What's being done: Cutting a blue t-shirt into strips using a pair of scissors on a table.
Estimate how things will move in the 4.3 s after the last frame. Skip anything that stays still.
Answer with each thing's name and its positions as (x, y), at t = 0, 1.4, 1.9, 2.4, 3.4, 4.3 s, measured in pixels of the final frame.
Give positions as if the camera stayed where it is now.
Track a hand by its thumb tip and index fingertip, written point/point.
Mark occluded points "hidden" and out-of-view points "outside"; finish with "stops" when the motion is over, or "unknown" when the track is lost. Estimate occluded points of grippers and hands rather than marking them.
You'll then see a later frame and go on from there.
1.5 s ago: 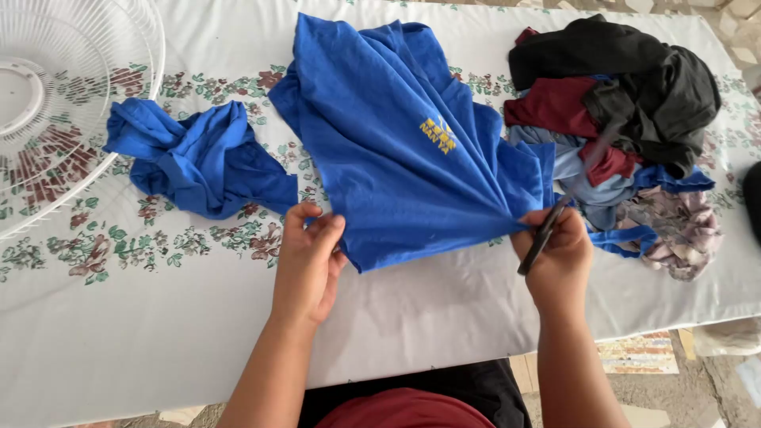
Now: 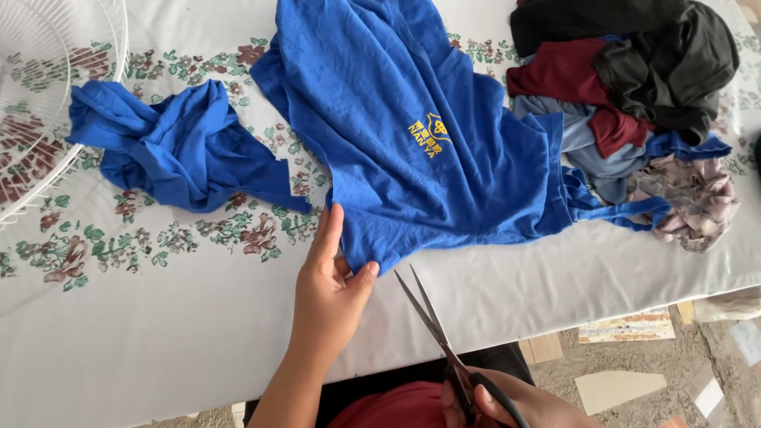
blue t-shirt with yellow logo: (404, 137) (414, 139) (406, 141) (405, 145) (386, 101) (400, 136)
black-handled scissors: (449, 353) (432, 341) (425, 316) (423, 319) (498, 120) (442, 211)
left hand: (373, 272)/(341, 209) (375, 281)/(340, 220) (376, 291)/(338, 224) (375, 291)/(337, 225) (378, 176)/(361, 134) (388, 267)/(378, 262)
right hand: (486, 387)/(456, 379) (444, 362)/(438, 406) (454, 336)/(420, 373) (440, 331)/(424, 373) (444, 179)/(468, 153) (418, 259)/(430, 247)

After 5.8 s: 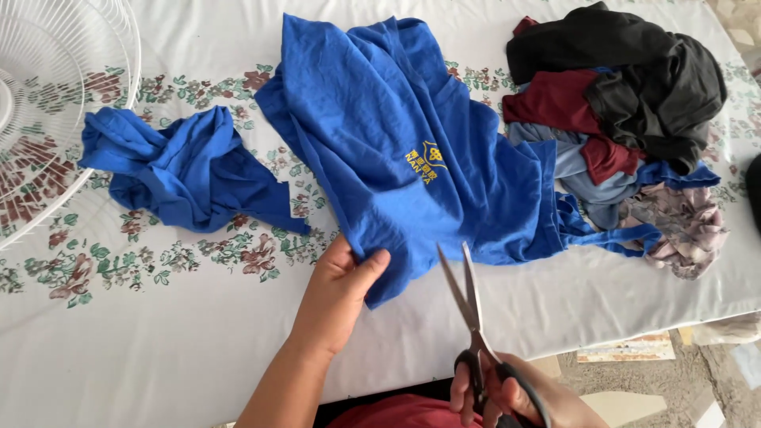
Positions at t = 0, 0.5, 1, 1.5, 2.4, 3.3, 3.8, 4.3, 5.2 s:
blue t-shirt with yellow logo: (398, 152) (407, 156) (404, 159) (402, 160) (403, 169) stops
black-handled scissors: (478, 339) (446, 357) (429, 328) (424, 328) (424, 320) (427, 320) (426, 314) (428, 315) (432, 323)
left hand: (385, 259)/(390, 230) (328, 247)/(369, 222) (332, 253)/(384, 243) (326, 258)/(376, 251) (351, 275)/(385, 252) (358, 287)/(397, 268) (366, 290)/(403, 273) (363, 238)/(349, 211) (368, 288)/(354, 197)
right hand: (516, 384)/(459, 387) (475, 407)/(447, 395) (451, 370)/(415, 378) (430, 364)/(434, 387) (437, 350)/(430, 376) (445, 342)/(425, 371) (432, 336)/(429, 365) (434, 342)/(436, 371) (451, 365)/(449, 387)

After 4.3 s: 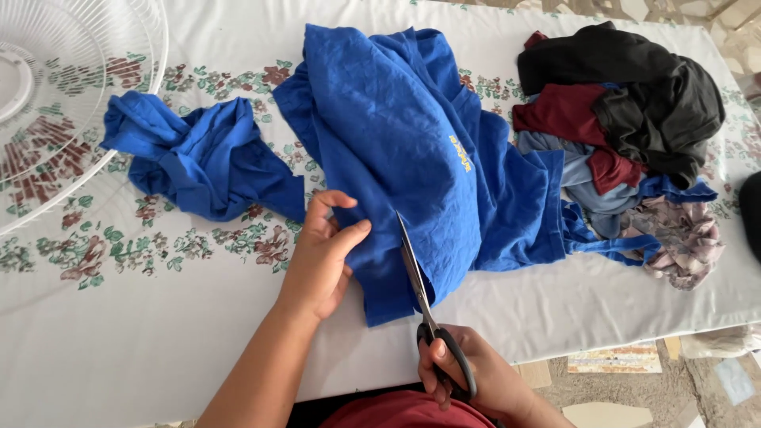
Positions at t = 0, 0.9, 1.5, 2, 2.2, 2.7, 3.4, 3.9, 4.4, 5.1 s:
blue t-shirt with yellow logo: (411, 166) (410, 166) (407, 172) (411, 168) (412, 169) (415, 169) (423, 170) (425, 194) (426, 199) (423, 191)
black-handled scissors: (426, 311) (429, 320) (423, 304) (422, 291) (419, 289) (423, 300) (463, 334) (447, 336) (439, 328) (437, 332)
left hand: (365, 231)/(353, 204) (369, 281)/(360, 189) (371, 289)/(349, 189) (374, 295)/(346, 189) (373, 296)/(351, 192) (384, 262)/(349, 181) (380, 254)/(376, 202) (364, 289)/(351, 168) (355, 323)/(343, 190) (350, 301)/(327, 171)
right hand: (431, 338)/(430, 368) (448, 361)/(443, 384) (430, 334)/(432, 370) (436, 307)/(420, 341) (430, 311)/(417, 343) (428, 329)/(433, 360) (495, 387)/(474, 396) (466, 385)/(451, 385) (470, 375)/(449, 382) (443, 382)/(440, 374)

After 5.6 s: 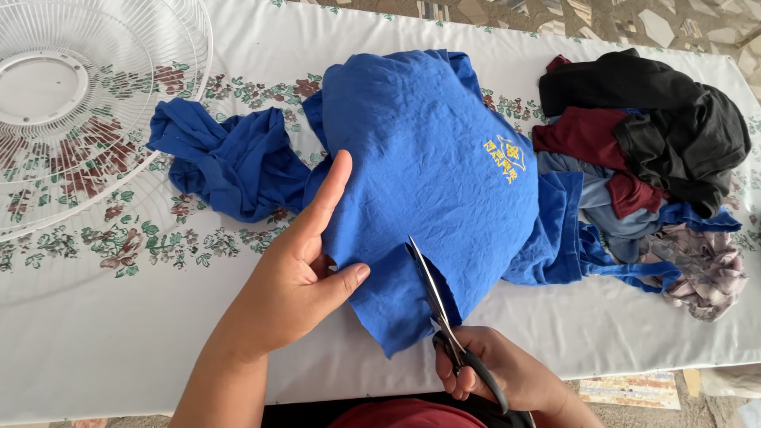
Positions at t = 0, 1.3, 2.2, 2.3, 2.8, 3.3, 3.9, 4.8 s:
black-handled scissors: (447, 331) (448, 331) (449, 324) (448, 321) (446, 320) (450, 324) (442, 311) (482, 337)
left hand: (359, 280)/(349, 161) (364, 289)/(347, 162) (367, 297)/(350, 170) (369, 299)/(353, 174) (378, 273)/(341, 175) (373, 262)/(312, 174) (384, 286)/(320, 185) (325, 238)/(322, 196)
right hand: (451, 381)/(448, 379) (472, 380)/(450, 385) (471, 366)/(456, 381) (471, 361)/(455, 374) (463, 359)/(462, 371) (455, 370)/(468, 375) (467, 350)/(465, 361) (504, 380)/(501, 372)

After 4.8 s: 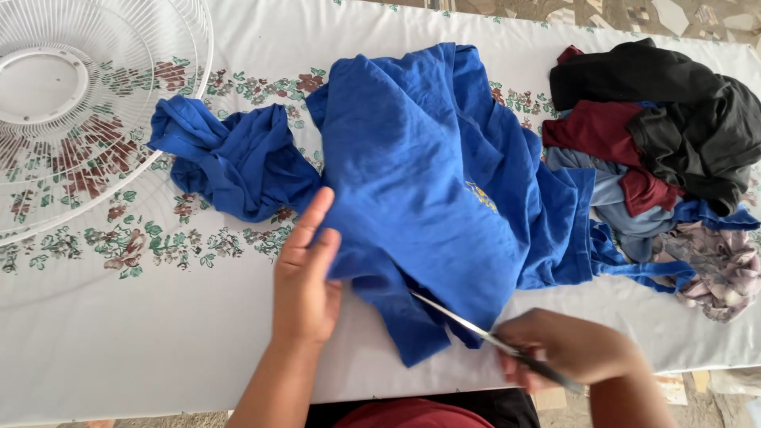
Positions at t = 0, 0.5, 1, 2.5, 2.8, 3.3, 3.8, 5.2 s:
blue t-shirt with yellow logo: (435, 193) (420, 189) (427, 189) (521, 197) (523, 195) (520, 201) (518, 205) (513, 200)
black-handled scissors: (493, 340) (476, 134) (477, 130) (507, 323) (509, 320) (502, 329) (498, 310) (494, 310)
left hand: (335, 240)/(331, 196) (311, 210)/(306, 184) (334, 186)/(334, 151) (448, 284)/(461, 178) (453, 283)/(458, 173) (454, 289)/(452, 175) (447, 304)/(445, 189) (450, 277)/(448, 179)
right hand: (516, 384)/(513, 377) (448, 168)/(477, 164) (469, 151)/(483, 149) (530, 365)/(492, 372) (536, 370)/(495, 377) (517, 371)/(505, 392) (522, 353)/(485, 370) (517, 349)/(492, 365)

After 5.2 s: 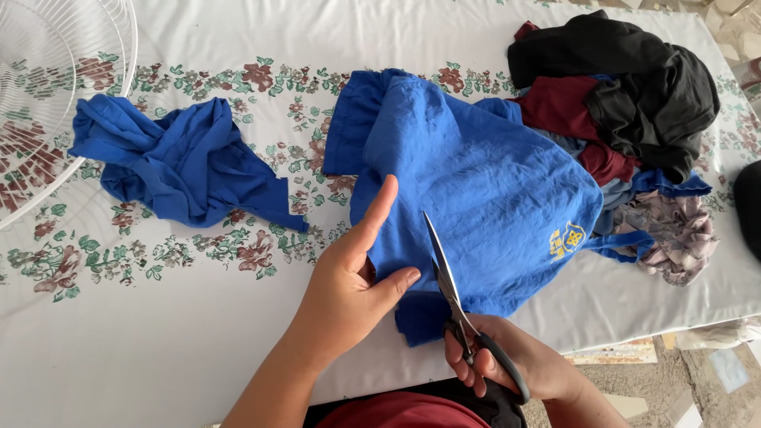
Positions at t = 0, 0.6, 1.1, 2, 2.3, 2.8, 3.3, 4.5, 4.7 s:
black-handled scissors: (457, 311) (446, 305) (440, 304) (453, 325) (445, 326) (443, 328) (437, 311) (429, 328) (567, 287)
left hand: (408, 284)/(397, 182) (405, 296)/(375, 190) (401, 296)/(359, 189) (371, 217)/(344, 159) (341, 224)/(328, 183) (381, 268)/(306, 174) (382, 279)/(300, 185) (351, 228)/(311, 175) (328, 220)/(311, 188)
right hand: (479, 354)/(459, 366) (465, 341)/(452, 360) (456, 343)/(463, 363) (450, 367)/(464, 370) (444, 368)/(457, 372) (463, 367)/(450, 377) (452, 346)/(439, 357) (462, 367)/(424, 373) (597, 340)/(552, 353)

